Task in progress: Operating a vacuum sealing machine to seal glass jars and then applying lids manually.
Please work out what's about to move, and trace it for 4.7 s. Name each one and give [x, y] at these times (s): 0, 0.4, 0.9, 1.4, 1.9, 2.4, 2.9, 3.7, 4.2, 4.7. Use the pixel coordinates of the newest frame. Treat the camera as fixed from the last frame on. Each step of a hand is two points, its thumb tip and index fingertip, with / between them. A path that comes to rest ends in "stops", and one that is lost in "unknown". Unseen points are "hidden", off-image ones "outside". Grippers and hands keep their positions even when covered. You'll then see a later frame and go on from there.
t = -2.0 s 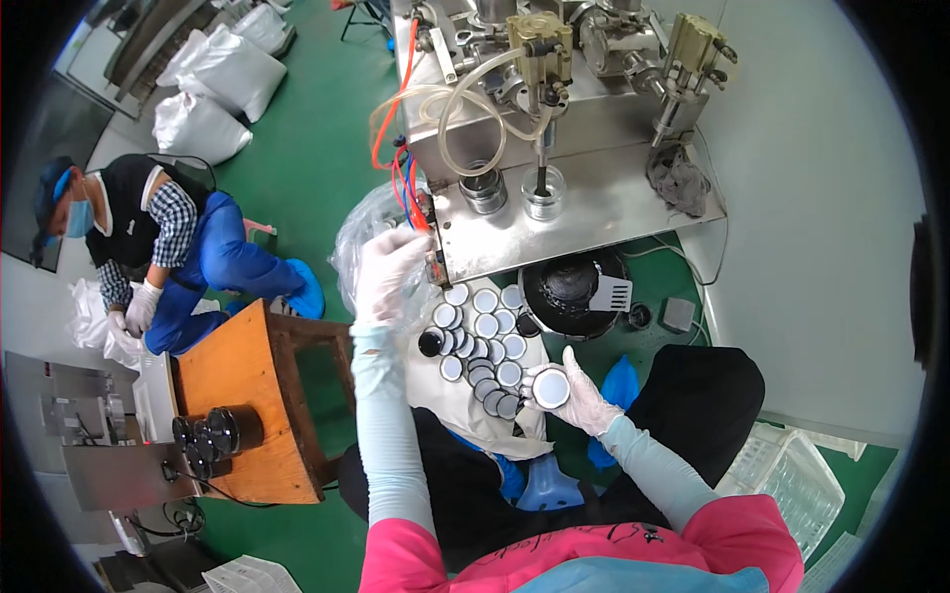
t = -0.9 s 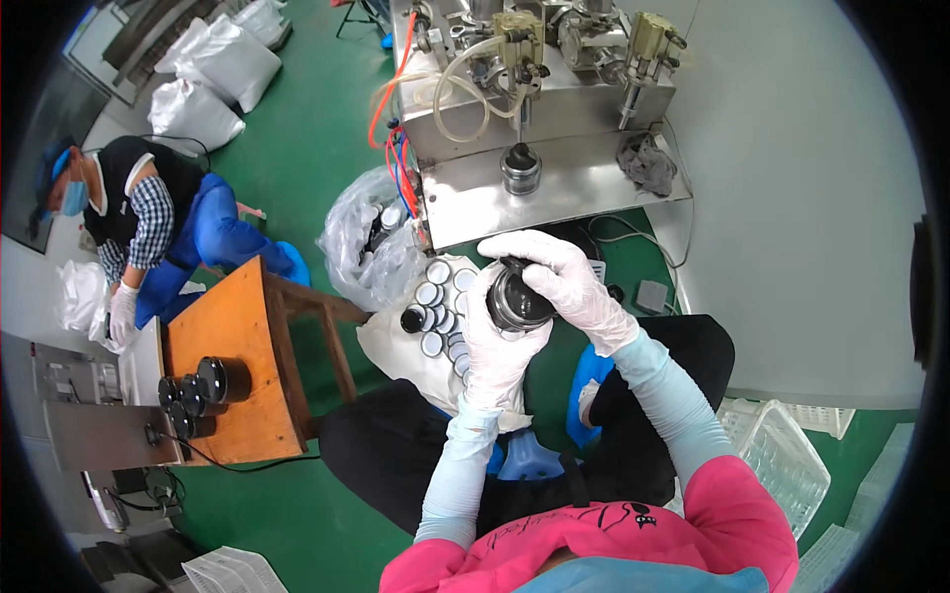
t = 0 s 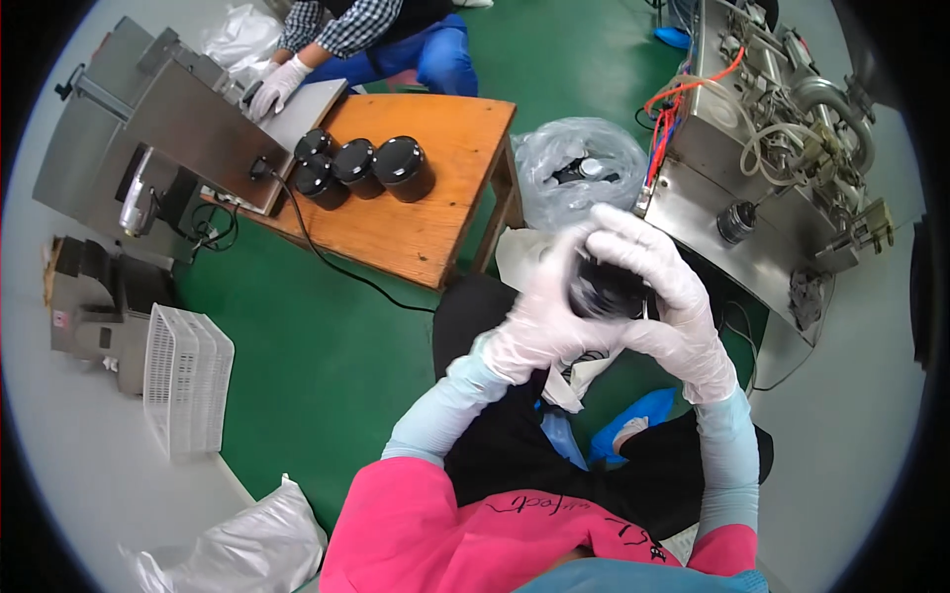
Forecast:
glass jar of black paste: [606, 289] [377, 201] stops
black lid with white liner: [606, 282] [368, 196] stops
glass jar: [735, 222] [735, 222] [735, 222] [735, 222] [735, 222] [738, 216] [693, 195] stops
glass jar: hidden hidden hidden hidden hidden [808, 488] [736, 225] [734, 215] stops
left hand: [618, 322]/[611, 240] [406, 207]/[375, 179] [657, 245]/[654, 185] [662, 302]/[669, 262] [663, 265]/[658, 227] [736, 234]/[727, 194] [696, 221]/[685, 177] [618, 194]/[624, 190] [628, 190]/[633, 189] [629, 189]/[631, 189]
right hand: [625, 330]/[614, 266] [777, 383]/[780, 344] outside [676, 553]/[680, 554] [689, 581]/[690, 586] [782, 487]/[794, 490] [721, 236]/[749, 214] [717, 222]/[747, 207] [722, 223]/[749, 208] [699, 271]/[705, 260]

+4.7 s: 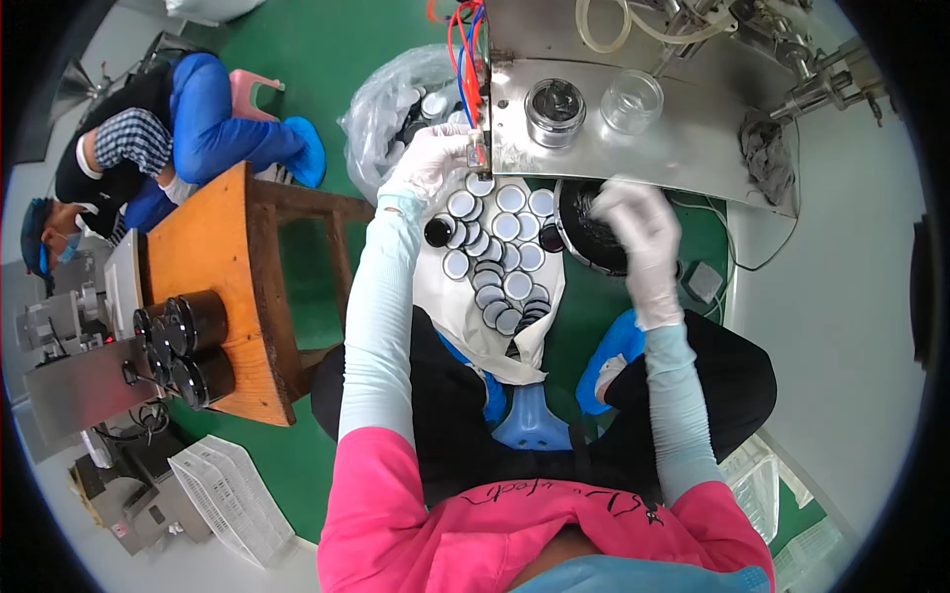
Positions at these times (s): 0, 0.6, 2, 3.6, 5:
glass jar: [555, 113] [555, 113] [579, 413] [184, 269] hidden
black lid with white liner: hidden [530, 235] [591, 375] [170, 270] hidden
black lid with white liner: hidden hidden hidden [545, 279] [765, 488]
left hand: [471, 135]/[478, 129] [478, 147]/[465, 108] [610, 406]/[634, 349] [147, 251]/[133, 197] [476, 262]/[487, 234]
right hand: [606, 209]/[610, 187] [504, 248]/[504, 245] [571, 462]/[542, 426] [540, 284]/[542, 281] [752, 505]/[773, 473]

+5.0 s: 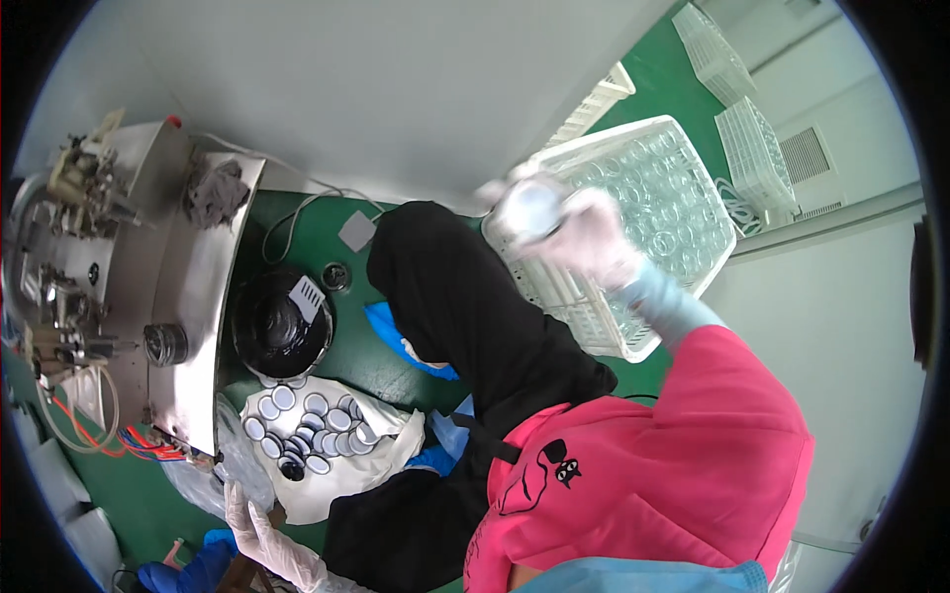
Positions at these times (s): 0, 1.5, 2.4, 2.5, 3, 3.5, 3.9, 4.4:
glass jar: [166, 344] [166, 344] [166, 344] [166, 344] [169, 348] [168, 403] stops
black lid with white liner: [530, 209] [673, 156] [338, 223] [304, 235] [192, 285] [178, 314] [179, 307] [236, 329]
glass jar: hidden [632, 120] [221, 352] [187, 333] [167, 323] [158, 353] stops
left hand: [254, 501]/[241, 485] [333, 392]/[331, 389] [284, 376]/[291, 367] [233, 384]/[228, 380] [189, 338]/[141, 356] [192, 390]/[144, 427] [193, 438]/[166, 470] [204, 449]/[203, 440]
right hand: [550, 228]/[512, 196] [664, 129]/[645, 104] [275, 325]/[257, 320] [234, 310]/[220, 306] [198, 320]/[169, 279] [186, 350]/[150, 298] [184, 343]/[149, 289] [232, 354]/[206, 326]

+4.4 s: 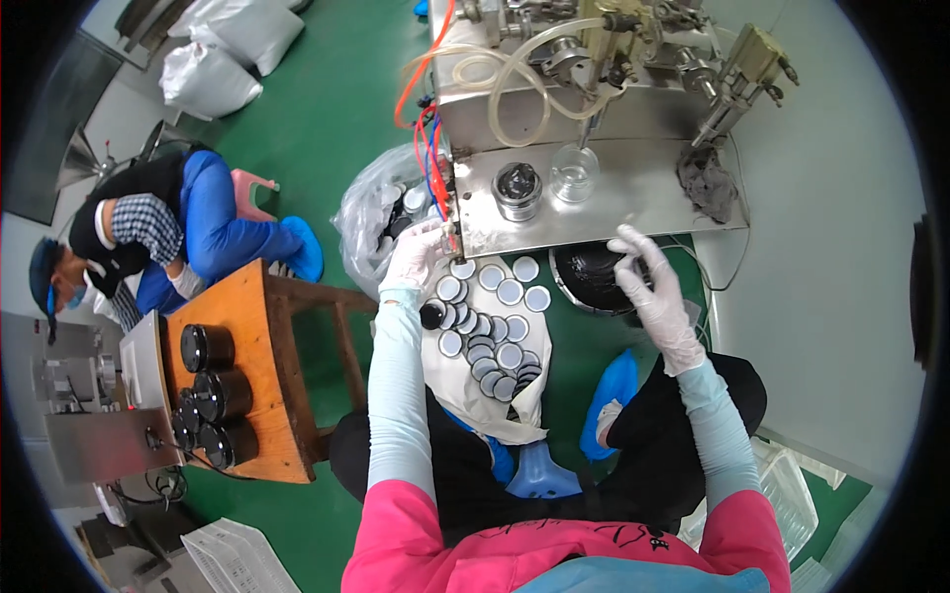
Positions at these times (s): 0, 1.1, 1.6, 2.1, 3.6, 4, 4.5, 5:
glass jar: [517, 191] [512, 192] [535, 252] [575, 455] hidden hidden hidden [195, 354]
black lid with white liner: [641, 271] [640, 256] [599, 222] [594, 391] hidden hidden hidden [181, 354]
left hand: [443, 228]/[449, 222] [537, 216]/[509, 178] [571, 278]/[526, 213] [613, 429]/[609, 379] [231, 262]/[231, 233] [262, 260]/[249, 221] [463, 314]/[460, 281] [525, 242]/[490, 201]
right hand: [617, 274]/[623, 230] [650, 223]/[636, 212] [625, 206]/[580, 184] [578, 506]/[541, 502] [797, 467]/[789, 455] [769, 508]/[775, 506] [774, 498]/[781, 499] [795, 521]/[789, 527]

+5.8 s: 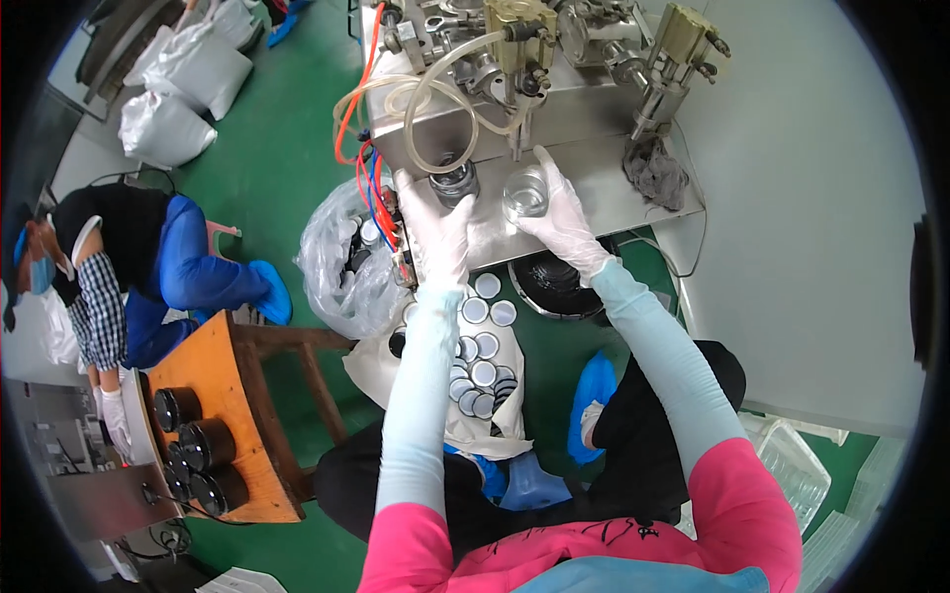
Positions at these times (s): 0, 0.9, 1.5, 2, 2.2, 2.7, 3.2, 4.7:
glass jar: [453, 181] [457, 181] [457, 181] [457, 181] [457, 181] [457, 181] [454, 180] outside
black lid with white liner: [503, 313] [503, 313] [503, 313] [503, 313] [503, 313] [503, 313] [503, 305] outside
left hand: [469, 203]/[413, 171] [395, 258]/[397, 245] [405, 254]/[408, 240] [401, 254]/[403, 244] [403, 256]/[406, 248] [364, 244]/[367, 243] [477, 209]/[425, 171] [551, 544]/[570, 511]

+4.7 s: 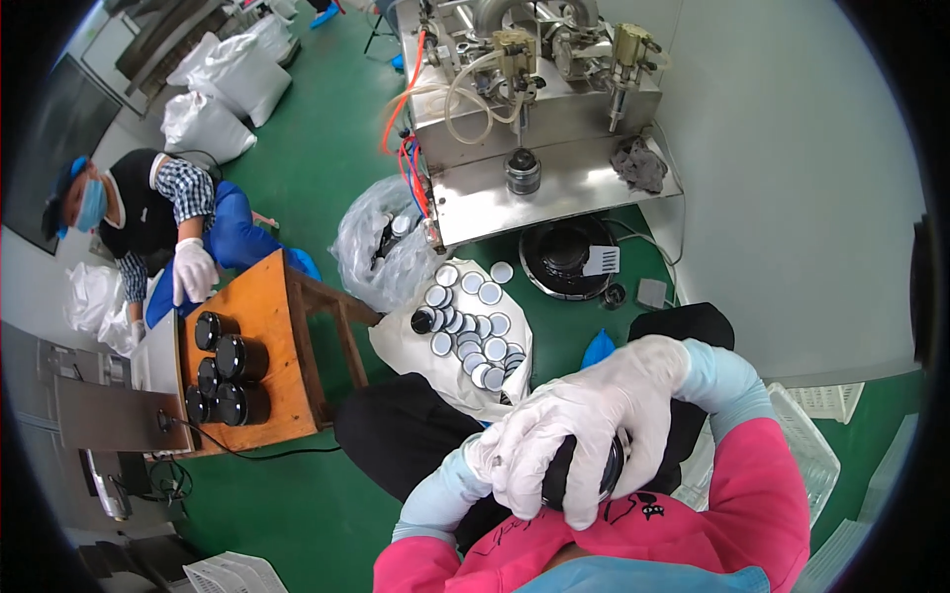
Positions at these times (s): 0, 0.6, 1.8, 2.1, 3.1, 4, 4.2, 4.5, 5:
glass jar: [582, 468] [421, 354] hidden hidden [239, 317] stops
black lid with white liner: [579, 474] [367, 380] hidden hidden [226, 315] stops
glass jar: [522, 172] [522, 172] [522, 172] [522, 172] [586, 173] [525, 169] stops
left hand: [558, 438]/[570, 375] [472, 375]/[428, 301] [471, 280]/[488, 246] [485, 306]/[492, 272] [539, 195]/[500, 160] [506, 230]/[461, 195] [431, 221]/[395, 211] [428, 239]/[430, 230] [432, 229]/[436, 226]
right hand: [608, 495]/[583, 511] [495, 388]/[442, 285] [758, 471]/[759, 467] [739, 458]/[737, 459] [579, 196]/[587, 167] [515, 188]/[535, 144] [516, 189]/[535, 146] [535, 183]/[559, 138] [523, 323]/[525, 305]

